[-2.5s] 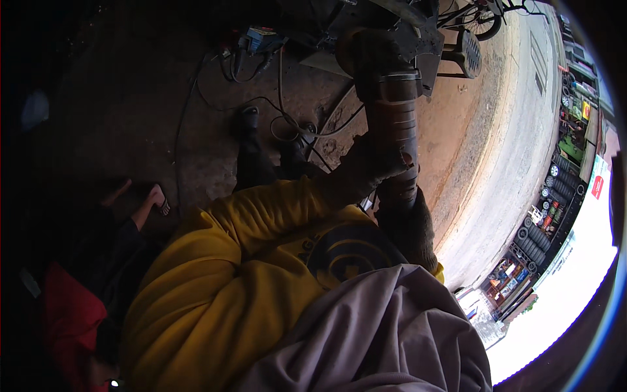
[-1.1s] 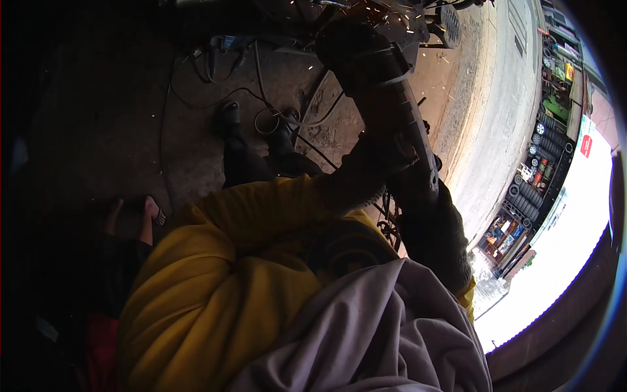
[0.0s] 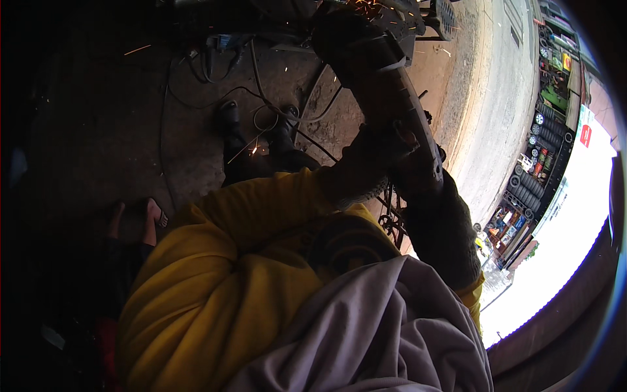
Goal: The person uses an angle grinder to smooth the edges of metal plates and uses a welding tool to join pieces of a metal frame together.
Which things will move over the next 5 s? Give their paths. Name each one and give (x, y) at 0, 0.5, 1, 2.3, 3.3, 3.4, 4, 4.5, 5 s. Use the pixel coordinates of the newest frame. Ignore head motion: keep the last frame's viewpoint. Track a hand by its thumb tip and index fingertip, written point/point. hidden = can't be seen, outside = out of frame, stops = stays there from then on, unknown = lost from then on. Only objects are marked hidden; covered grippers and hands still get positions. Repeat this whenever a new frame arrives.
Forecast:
orange angle grinder: (384, 93) (387, 95) (388, 94) (388, 94) (386, 95) (387, 107) (383, 92) (395, 102) (397, 102)
left hand: (403, 141)/(411, 126) (412, 149)/(415, 128) (411, 135)/(417, 126) (404, 139)/(415, 131) (407, 145)/(416, 137) (403, 153)/(414, 145) (406, 136)/(416, 130) (413, 150)/(422, 134) (412, 145)/(421, 135)

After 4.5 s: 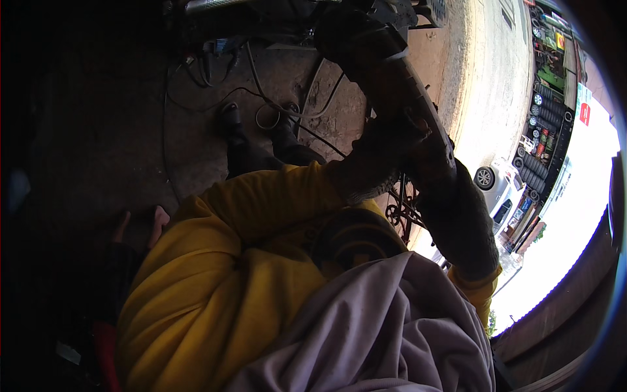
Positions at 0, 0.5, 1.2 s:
orange angle grinder: (390, 85) (392, 86) (384, 71)
left hand: (412, 131)/(419, 116) (411, 128)/(419, 117) (403, 116)/(416, 103)

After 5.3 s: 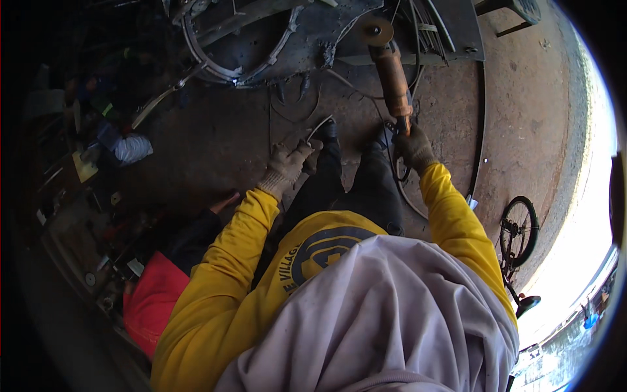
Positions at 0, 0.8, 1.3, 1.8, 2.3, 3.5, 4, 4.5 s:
orange angle grinder: (391, 73) (382, 51) (382, 47) (383, 48) (397, 87) (482, 103) stops
short curved metal rod: (311, 136) (305, 140) (307, 134) (308, 134) (342, 131) hidden hidden hidden
left hand: (311, 142)/(313, 130) (301, 146)/(315, 121) (305, 141)/(314, 114) (307, 136)/(314, 114) (339, 147)/(346, 143) (480, 188)/(489, 129) (490, 192)/(497, 136) (482, 186)/(487, 125)
right hand: (396, 138)/(397, 131) (386, 103)/(389, 99) (386, 98)/(388, 94) (385, 97)/(387, 93) (398, 144)/(401, 135) (412, 214)/(417, 188) (417, 211)/(426, 174) (422, 225)/(431, 174)

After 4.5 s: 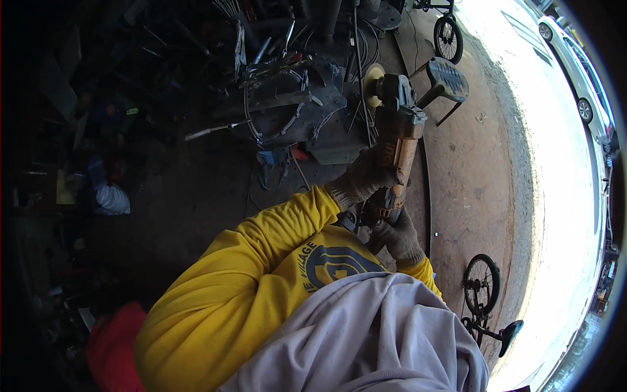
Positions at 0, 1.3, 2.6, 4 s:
orange angle grinder: (396, 142) (433, 177) (406, 192) (402, 191)
short curved metal rod: hidden (393, 168) (359, 145) (360, 151)
left hand: (401, 179)/(403, 157) (389, 187)/(398, 166) (347, 147)/(355, 145) (343, 151)/(354, 148)
right hand: (374, 219)/(376, 198) (420, 180)/(433, 160) (387, 215)/(411, 190) (385, 217)/(407, 191)

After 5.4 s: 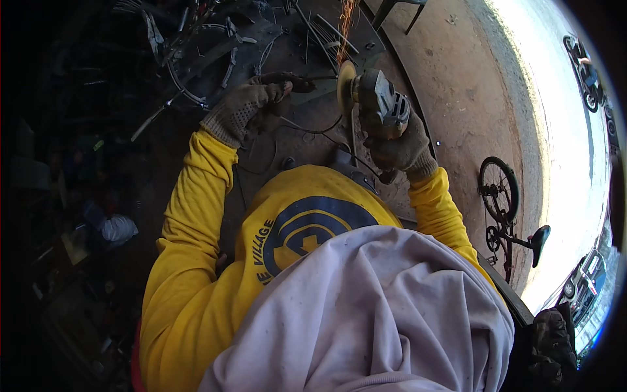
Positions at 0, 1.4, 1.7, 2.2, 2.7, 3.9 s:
orange angle grinder: (379, 106) (368, 101) (366, 100) (372, 100) (364, 99) (403, 90)
left hand: (278, 83)/(295, 78) (273, 86)/(288, 77) (270, 89)/(287, 78) (265, 90)/(284, 80) (266, 85)/(283, 74) (386, 155)/(383, 145)
right hand: (369, 143)/(378, 105) (358, 136)/(378, 98) (357, 135)/(378, 98) (361, 132)/(381, 98) (357, 132)/(374, 96) (412, 79)/(400, 57)

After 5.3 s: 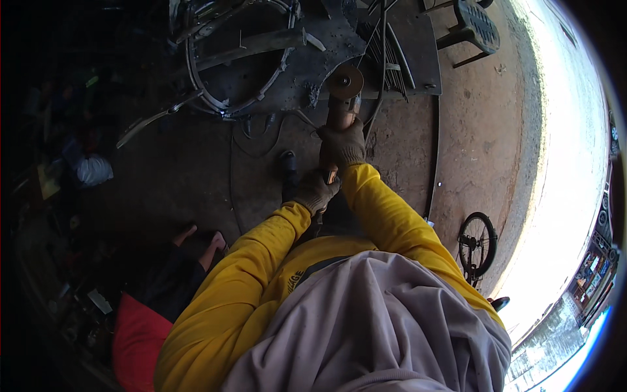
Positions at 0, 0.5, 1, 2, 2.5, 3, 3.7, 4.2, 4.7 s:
orange angle grinder: (341, 118) (337, 116) (344, 127) (263, 120) stops
short curved metal rod: hidden (274, 189) (271, 202) (214, 182) hidden hidden hidden hidden (247, 101)
left hand: (342, 184)/(331, 175) (275, 197)/(272, 185) (268, 205)/(266, 201) (200, 178)/(196, 170) (226, 164)/(230, 160) (207, 160)/(209, 156) (218, 151)/(220, 146) (265, 88)/(278, 95) (235, 60)/(261, 76)
right hand: (321, 129)/(351, 122) (328, 77)/(347, 71) (330, 76)/(349, 69) (333, 154)/(344, 128) (239, 192)/(246, 165) (224, 173)/(231, 149) (204, 165)/(244, 124) (318, 176)/(331, 161) (299, 182)/(311, 173)

